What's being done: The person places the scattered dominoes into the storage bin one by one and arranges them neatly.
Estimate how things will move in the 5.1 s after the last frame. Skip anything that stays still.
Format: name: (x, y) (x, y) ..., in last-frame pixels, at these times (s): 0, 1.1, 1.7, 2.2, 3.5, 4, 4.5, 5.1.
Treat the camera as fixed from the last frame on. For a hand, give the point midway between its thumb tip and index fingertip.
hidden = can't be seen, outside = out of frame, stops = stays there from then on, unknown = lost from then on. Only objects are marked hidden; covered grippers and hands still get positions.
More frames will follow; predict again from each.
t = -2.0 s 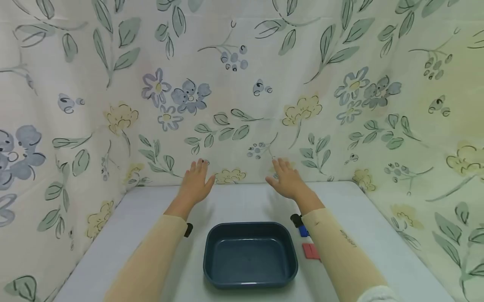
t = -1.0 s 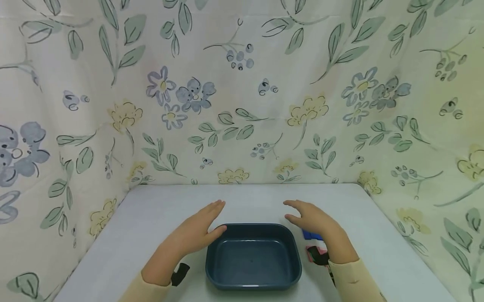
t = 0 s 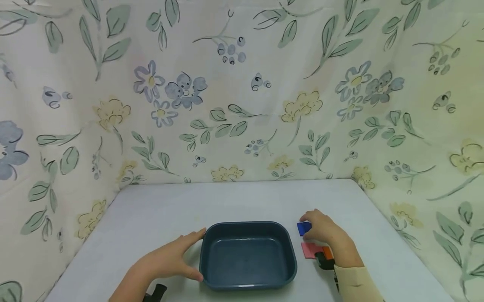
blue domino: (301, 229) (289, 220) (269, 233) (250, 239) (216, 241) (216, 246) (215, 249) (217, 251)
right hand: (303, 233) (292, 225) (271, 236) (252, 242) (218, 247) (217, 250) (216, 251) (220, 255)

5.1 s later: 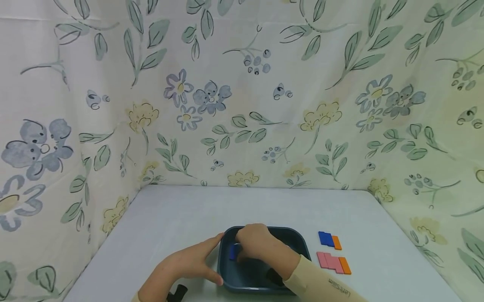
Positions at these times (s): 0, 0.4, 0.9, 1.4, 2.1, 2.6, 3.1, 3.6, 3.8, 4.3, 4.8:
blue domino: (322, 238) (322, 238) (322, 238) (322, 238) (322, 238) (322, 238) (322, 238) (325, 238) (324, 238) (320, 233) (316, 226)
right hand: (238, 257) (251, 254) (264, 253) (278, 243) (302, 229) (317, 232) (324, 238) (326, 240) (326, 240) (321, 236) (316, 230)

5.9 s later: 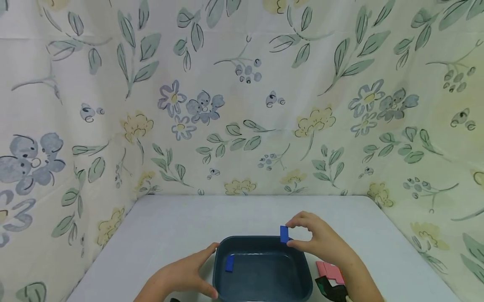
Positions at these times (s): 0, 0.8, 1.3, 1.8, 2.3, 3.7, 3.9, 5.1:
blue domino: (284, 234) (258, 233) (246, 235) (240, 240) (237, 242) (235, 260) stops
right hand: (286, 237) (260, 236) (249, 238) (242, 243) (239, 244) (237, 261) stops

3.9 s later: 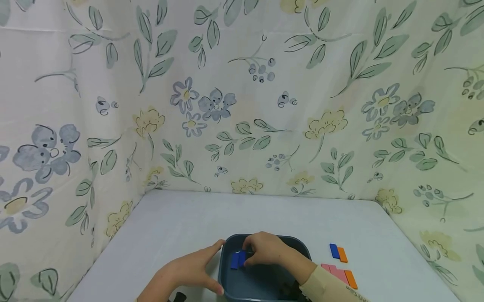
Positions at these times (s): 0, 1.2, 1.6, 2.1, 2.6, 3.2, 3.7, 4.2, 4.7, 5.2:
right hand: (243, 260) (241, 263) (245, 262) (256, 254) (264, 249) (278, 246) (290, 243) (301, 242) (316, 241) (327, 245)

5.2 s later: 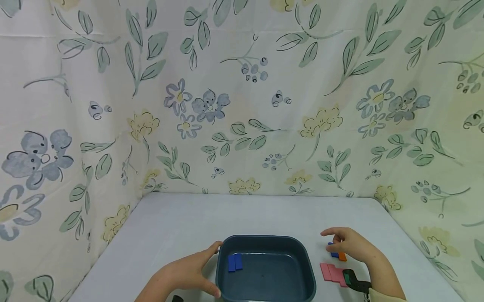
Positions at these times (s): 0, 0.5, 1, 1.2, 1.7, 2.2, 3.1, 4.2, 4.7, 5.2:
blue domino: (333, 250) (333, 250) (332, 250) (332, 250) (333, 249) (330, 248) (316, 242) (295, 242) (286, 246) (278, 247)
right hand: (324, 244) (328, 248) (332, 254) (332, 254) (335, 253) (333, 252) (319, 245) (297, 245) (287, 249) (279, 251)

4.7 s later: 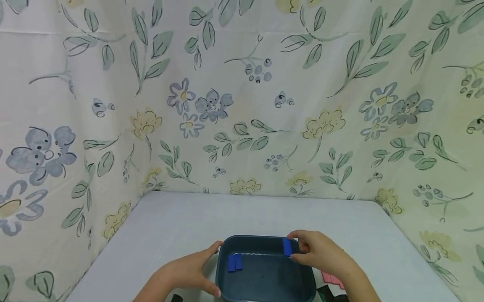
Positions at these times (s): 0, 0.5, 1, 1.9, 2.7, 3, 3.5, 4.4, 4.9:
blue domino: (287, 247) (279, 247) (271, 250) (257, 244) (247, 246) (248, 244) (247, 255) (246, 261) (244, 261)
right hand: (288, 250) (280, 252) (271, 253) (258, 248) (249, 249) (249, 248) (248, 258) (248, 265) (246, 265)

